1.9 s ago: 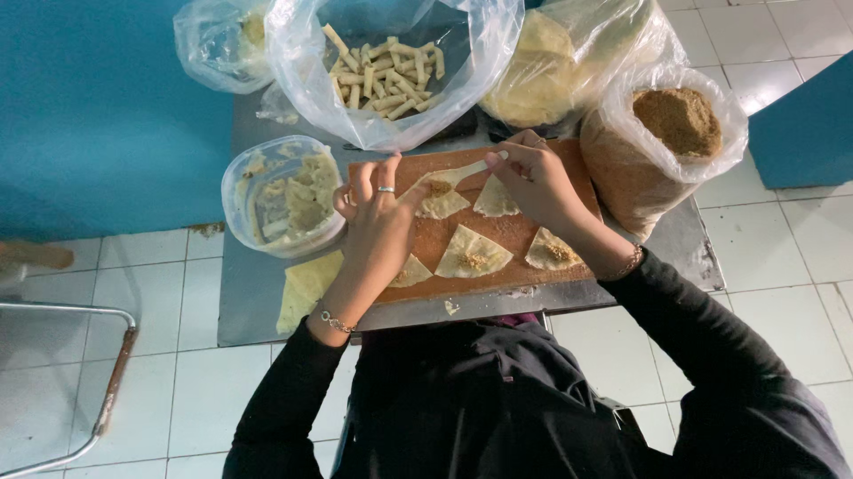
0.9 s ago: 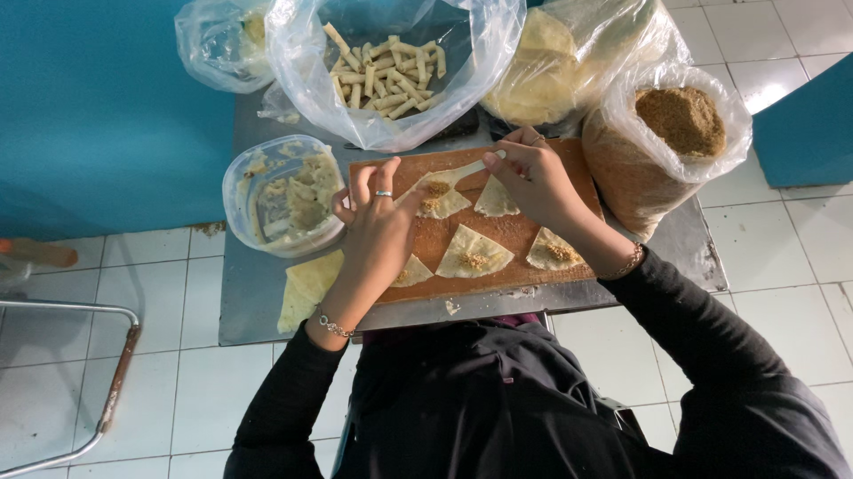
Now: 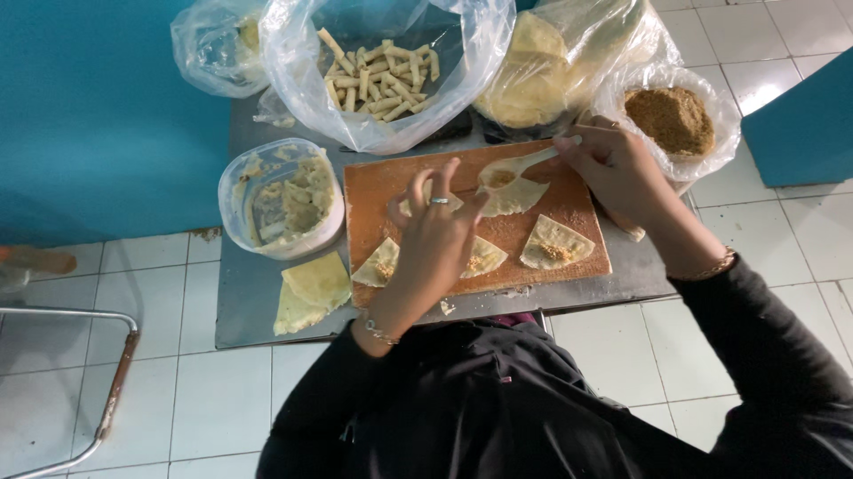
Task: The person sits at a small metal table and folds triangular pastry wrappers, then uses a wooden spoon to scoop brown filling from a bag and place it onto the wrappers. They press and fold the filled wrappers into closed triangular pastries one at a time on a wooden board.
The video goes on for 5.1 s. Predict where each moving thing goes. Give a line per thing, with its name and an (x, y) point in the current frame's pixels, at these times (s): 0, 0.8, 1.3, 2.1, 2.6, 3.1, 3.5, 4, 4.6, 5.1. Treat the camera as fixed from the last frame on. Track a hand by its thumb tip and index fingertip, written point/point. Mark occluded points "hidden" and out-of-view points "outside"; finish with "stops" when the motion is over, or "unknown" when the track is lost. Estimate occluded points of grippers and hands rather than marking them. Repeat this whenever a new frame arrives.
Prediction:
pale wooden spoon: (528, 161) (517, 169) (521, 165) (531, 168) (569, 150) (648, 118) (675, 117) (682, 130) stops
triangular pastry wrapper with filling: (482, 257) (482, 257) (482, 257) (482, 257) (482, 257) (482, 257) (482, 257) (482, 257) (470, 251) (465, 249)
left hand: (476, 220)/(487, 197) (473, 215)/(502, 188) (480, 210)/(504, 189) (474, 222)/(496, 198) (477, 193)/(483, 193) (436, 221)/(427, 226) (428, 268)/(415, 264) (440, 269)/(430, 266) (448, 265)/(446, 249) (464, 261)/(468, 245)
right hand: (558, 148)/(556, 154) (540, 156)/(542, 143) (547, 150)/(546, 142) (553, 158)/(553, 152) (606, 143)/(605, 139) (717, 130)/(700, 131) (708, 135)/(735, 119) (496, 267)/(508, 249) (497, 257)/(498, 237) (485, 260)/(494, 224)

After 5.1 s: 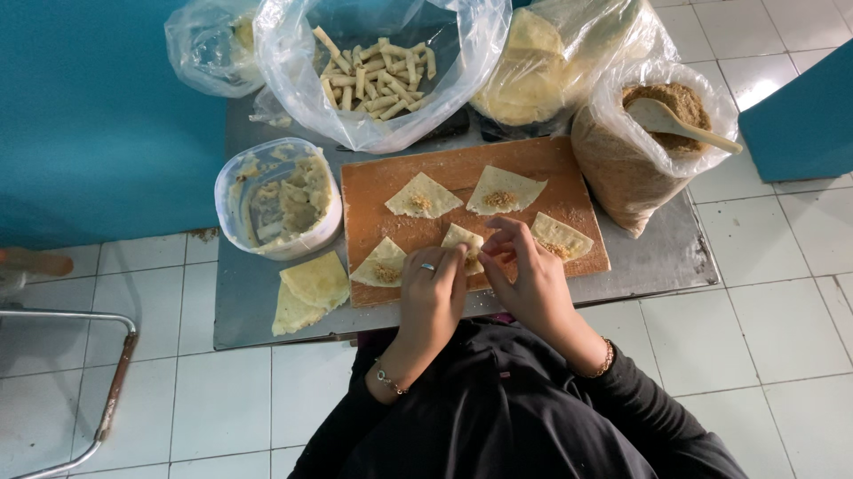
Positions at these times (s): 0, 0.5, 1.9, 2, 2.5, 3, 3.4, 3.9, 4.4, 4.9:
triangular pastry wrapper with filling: (464, 247) (463, 246) (459, 244) (459, 243) (459, 240) (455, 241) (458, 240) (459, 236) (460, 234) (456, 224)
left hand: (462, 259)/(467, 243) (462, 265)/(458, 255) (465, 271)/(452, 264) (467, 268)/(453, 263) (457, 262)/(452, 255) (462, 261)/(460, 251) (460, 259)/(455, 251) (456, 254)/(455, 241) (446, 250)/(447, 236) (429, 249)/(439, 216)
right hand: (483, 258)/(492, 222) (481, 261)/(484, 225) (480, 260)/(469, 249) (478, 269)/(469, 253) (469, 263)/(468, 249) (466, 255)/(468, 241) (472, 259)/(465, 247) (481, 251)/(466, 243) (469, 256)/(455, 226) (467, 250)/(448, 220)

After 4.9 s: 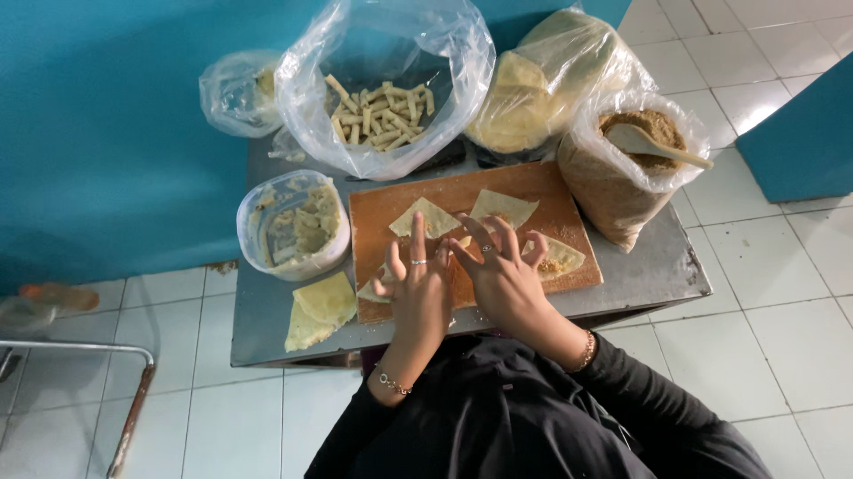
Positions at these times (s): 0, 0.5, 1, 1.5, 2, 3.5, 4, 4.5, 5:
triangular pastry wrapper with filling: (457, 245) (449, 236) (453, 231) (442, 85) hidden hidden hidden hidden hidden
left hand: (436, 273)/(444, 242) (435, 267)/(435, 259) (451, 269)/(447, 268) (465, 269)/(460, 265) (470, 259)/(463, 256) (545, 256)/(553, 230) (548, 262)/(555, 242) (550, 270)/(542, 263) (546, 267)/(544, 258)
right hand: (472, 273)/(452, 245) (455, 253)/(444, 230) (453, 241)/(446, 226) (519, 151)/(508, 106) (582, 219)/(583, 203) (571, 250)/(579, 216) (565, 254)/(570, 219) (570, 273)/(567, 215) (570, 257)/(561, 227)

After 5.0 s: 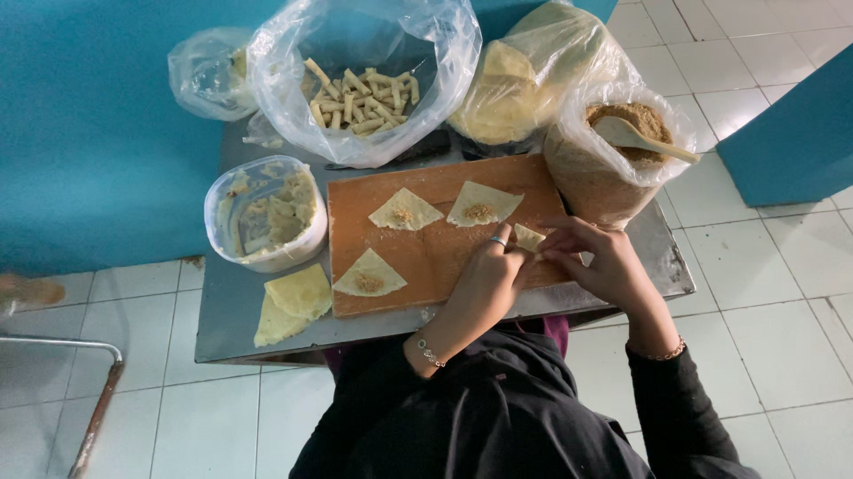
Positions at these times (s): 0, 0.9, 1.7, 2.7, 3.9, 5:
triangular pastry wrapper with filling: (528, 242) (530, 240) (526, 238) (528, 239) (525, 234) (517, 221)
left hand: (530, 265)/(528, 255) (513, 251)/(518, 248) (524, 262)/(513, 254) (519, 255)/(513, 255) (508, 259)/(508, 249) (475, 260)/(480, 239)
right hand: (554, 255)/(546, 224) (542, 255)/(541, 245) (537, 259)/(536, 248) (539, 261)/(537, 252) (539, 261)/(524, 244) (526, 247)/(511, 218)

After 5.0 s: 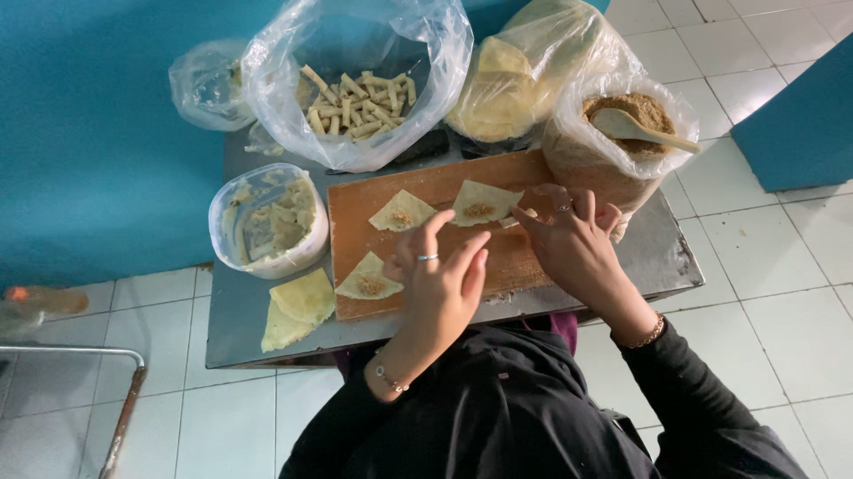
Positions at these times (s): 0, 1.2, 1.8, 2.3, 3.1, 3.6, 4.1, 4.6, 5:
triangular pastry wrapper with filling: (367, 279) (367, 279) (375, 275) (375, 273) (372, 274) (374, 271) stops
left hand: (480, 258)/(484, 237) (360, 286)/(351, 285) (373, 282)/(367, 281) (379, 281)/(379, 260) (379, 290)/(384, 279) (387, 308)/(388, 283) (384, 291)/(385, 282) (386, 282)/(382, 273) (386, 283)/(379, 273)
right hand: (532, 243)/(516, 214) (432, 285)/(437, 271) (412, 285)/(413, 273) (404, 291)/(397, 265) (400, 296)/(394, 266) (411, 299)/(390, 274) (400, 295)/(396, 276) (397, 287)/(396, 278) (405, 286)/(395, 278)

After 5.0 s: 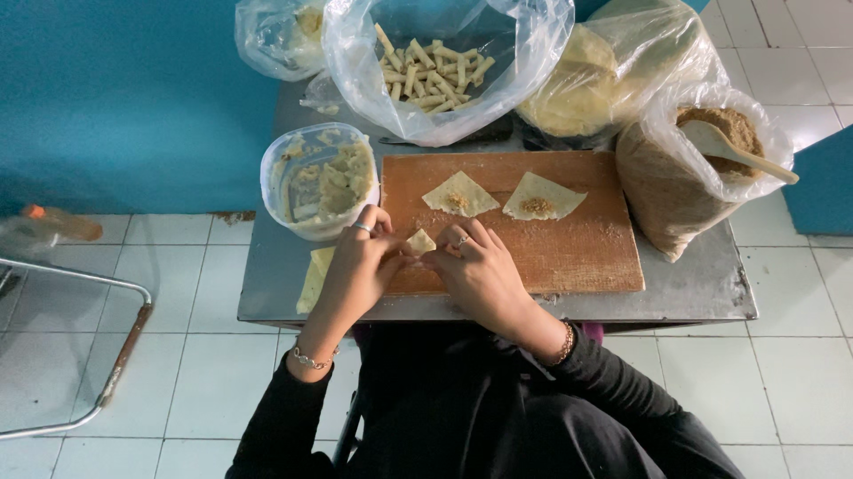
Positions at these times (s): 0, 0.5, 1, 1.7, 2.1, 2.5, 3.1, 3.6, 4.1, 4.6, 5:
triangular pastry wrapper with filling: (420, 245) (419, 244) (420, 242) (416, 242) (418, 241) (420, 237) (418, 235) (417, 231) (415, 230) (415, 227) (411, 222)
left hand: (412, 262)/(407, 251) (412, 266)/(405, 255) (411, 261)/(407, 251) (408, 265)/(412, 253) (411, 262)/(412, 248) (407, 259)/(413, 242) (405, 255)/(412, 241) (404, 256)/(415, 236) (399, 250)/(412, 225) (399, 247)/(414, 222) (381, 228)/(391, 211)
right hand: (432, 268)/(424, 259) (422, 273)/(421, 254) (419, 268)/(424, 256) (422, 264)/(423, 254) (423, 263)/(422, 250) (423, 260)/(424, 243) (431, 256)/(424, 244) (439, 257)/(425, 238) (436, 245)/(423, 223) (434, 234)/(423, 225) (435, 230)/(423, 216)

